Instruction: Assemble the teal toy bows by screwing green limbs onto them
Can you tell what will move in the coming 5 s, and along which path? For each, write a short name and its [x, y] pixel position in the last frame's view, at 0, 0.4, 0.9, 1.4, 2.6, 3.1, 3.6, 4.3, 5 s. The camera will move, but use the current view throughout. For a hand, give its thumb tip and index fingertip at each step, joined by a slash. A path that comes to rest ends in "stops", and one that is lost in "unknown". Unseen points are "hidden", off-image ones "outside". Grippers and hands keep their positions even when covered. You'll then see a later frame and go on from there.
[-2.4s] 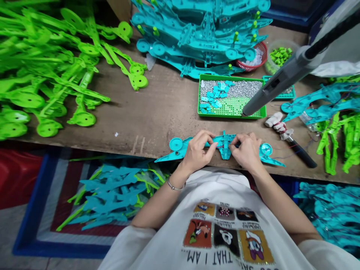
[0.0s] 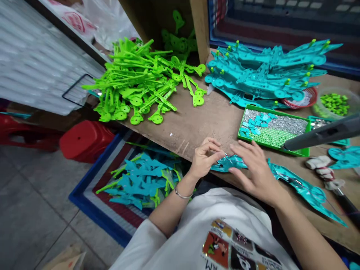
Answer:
teal toy bow body: [272, 170] [268, 171] [262, 169] [267, 170] [266, 172] [267, 172] [269, 171] [273, 172] [275, 174]
green bow limb with wire channel: hidden hidden hidden hidden hidden [173, 94] [199, 130] [212, 148] [212, 150]
left hand: [224, 154]/[220, 153] [207, 115]/[206, 115] [182, 106]/[186, 103] [191, 101]/[199, 96] [163, 103]/[160, 97] [172, 98]/[170, 97] [201, 127]/[200, 121] [215, 143]/[206, 136] [218, 154]/[219, 156]
right hand: [236, 170]/[231, 153] [240, 149]/[237, 146] [239, 155]/[236, 151] [238, 155]/[235, 151] [237, 156]/[235, 152] [237, 155]/[234, 152] [238, 154]/[234, 152] [241, 157]/[237, 155] [227, 153]/[223, 148]

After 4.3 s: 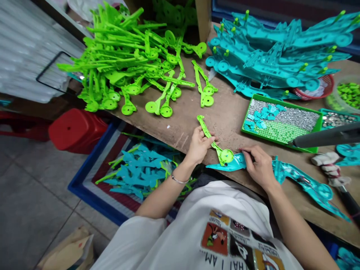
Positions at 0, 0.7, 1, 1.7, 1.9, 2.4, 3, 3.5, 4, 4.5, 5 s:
left hand: [216, 137]/[207, 128] [221, 150]/[220, 151] [217, 145]/[217, 149] [208, 147]/[206, 141] [209, 146]/[205, 140] [215, 145]/[212, 142] [213, 145]/[212, 144] [217, 148]/[214, 144] [216, 151]/[213, 145] [217, 150]/[213, 145] [216, 150]/[211, 140]
right hand: [245, 153]/[240, 150] [230, 149]/[225, 143] [230, 147]/[231, 145] [216, 144]/[220, 149] [216, 144]/[219, 149] [217, 145]/[219, 149] [218, 146]/[220, 151] [219, 148]/[219, 151] [220, 152]/[217, 151] [218, 161]/[214, 151] [211, 139]/[204, 137]

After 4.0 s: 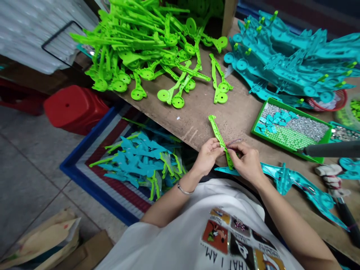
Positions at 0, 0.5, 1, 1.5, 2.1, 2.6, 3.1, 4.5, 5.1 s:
left hand: [227, 149]/[223, 142] [227, 147]/[223, 143] [227, 147]/[221, 137] [223, 140]/[220, 133] [223, 140]/[219, 133] [223, 139]/[219, 134] [224, 139]/[219, 134] [222, 140]/[219, 135] [221, 139]/[218, 134]
right hand: [230, 150]/[226, 149] [226, 159]/[223, 149] [223, 136]/[217, 133] [221, 135]/[217, 137] [221, 132]/[217, 132] [219, 132]/[215, 125] [220, 131]/[214, 126] [221, 130]/[216, 128] [220, 131]/[215, 129]

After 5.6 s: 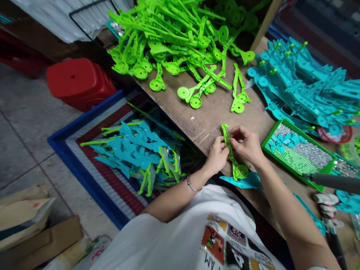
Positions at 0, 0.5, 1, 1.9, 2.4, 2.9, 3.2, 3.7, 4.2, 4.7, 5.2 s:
left hand: [231, 148]/[228, 140] [231, 147]/[229, 140] [231, 146]/[229, 139] [231, 146]/[228, 140] [231, 147]/[229, 139] [230, 148]/[228, 139] [232, 147]/[228, 140] [234, 147]/[229, 140] [238, 161]/[228, 141] stops
right hand: [231, 140]/[229, 135] [232, 139]/[229, 134] [231, 140]/[225, 133] [231, 140]/[225, 133] [232, 139]/[227, 133] [233, 146]/[223, 140] [236, 145]/[225, 139] [250, 148]/[244, 138] [245, 180]/[245, 178] [246, 179]/[242, 176] [244, 170]/[243, 171]

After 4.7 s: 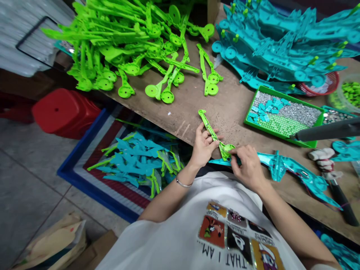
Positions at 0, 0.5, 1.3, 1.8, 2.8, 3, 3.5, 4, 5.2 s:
teal toy bow body: [277, 166] [277, 166] [277, 166] [277, 166] [280, 163] [280, 162] [279, 161] [279, 162] [275, 158]
green bow limb with wire channel: [214, 137] [214, 138] [215, 137] [214, 136] [214, 136] [214, 135] [214, 134] [213, 134] [217, 128]
left hand: [222, 141]/[207, 122] [223, 142]/[204, 120] [223, 141]/[205, 119] [233, 166]/[236, 146] [233, 163]/[241, 152] [233, 163]/[241, 152] [233, 163]/[241, 151] [233, 163]/[242, 152] [218, 85]/[203, 66]
right hand: [234, 157]/[230, 156] [230, 149]/[231, 151] [236, 152]/[234, 154] [238, 150]/[236, 151] [249, 154]/[244, 154] [249, 153]/[246, 153] [256, 155]/[247, 155] [265, 156]/[259, 156] [264, 154]/[256, 150]

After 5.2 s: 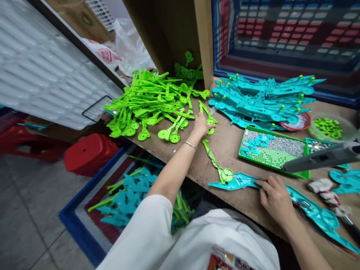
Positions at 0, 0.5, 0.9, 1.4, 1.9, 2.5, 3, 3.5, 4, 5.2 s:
green bow limb with round end: [205, 122] [201, 130] [208, 129] stops
translucent plastic limb cover: [214, 111] [214, 111] [214, 111] [210, 105] [208, 129] [208, 159] [210, 161] [211, 160] [209, 160] [211, 162]
left hand: [215, 126]/[202, 115] [205, 126]/[200, 124] [213, 125]/[215, 122] [215, 110]/[213, 105] [202, 140]/[202, 133] [220, 171]/[209, 158] [220, 173]/[202, 153] [220, 175]/[205, 151] [219, 174]/[200, 150] [218, 175]/[205, 150]
right hand: [263, 187]/[254, 182] [262, 186]/[255, 182] [262, 185]/[254, 181] [262, 186]/[255, 182] [263, 185]/[256, 181] [263, 186]/[255, 182] [262, 186]/[256, 182] [262, 186]/[255, 182] [259, 180]/[253, 176] [202, 151]/[206, 153]

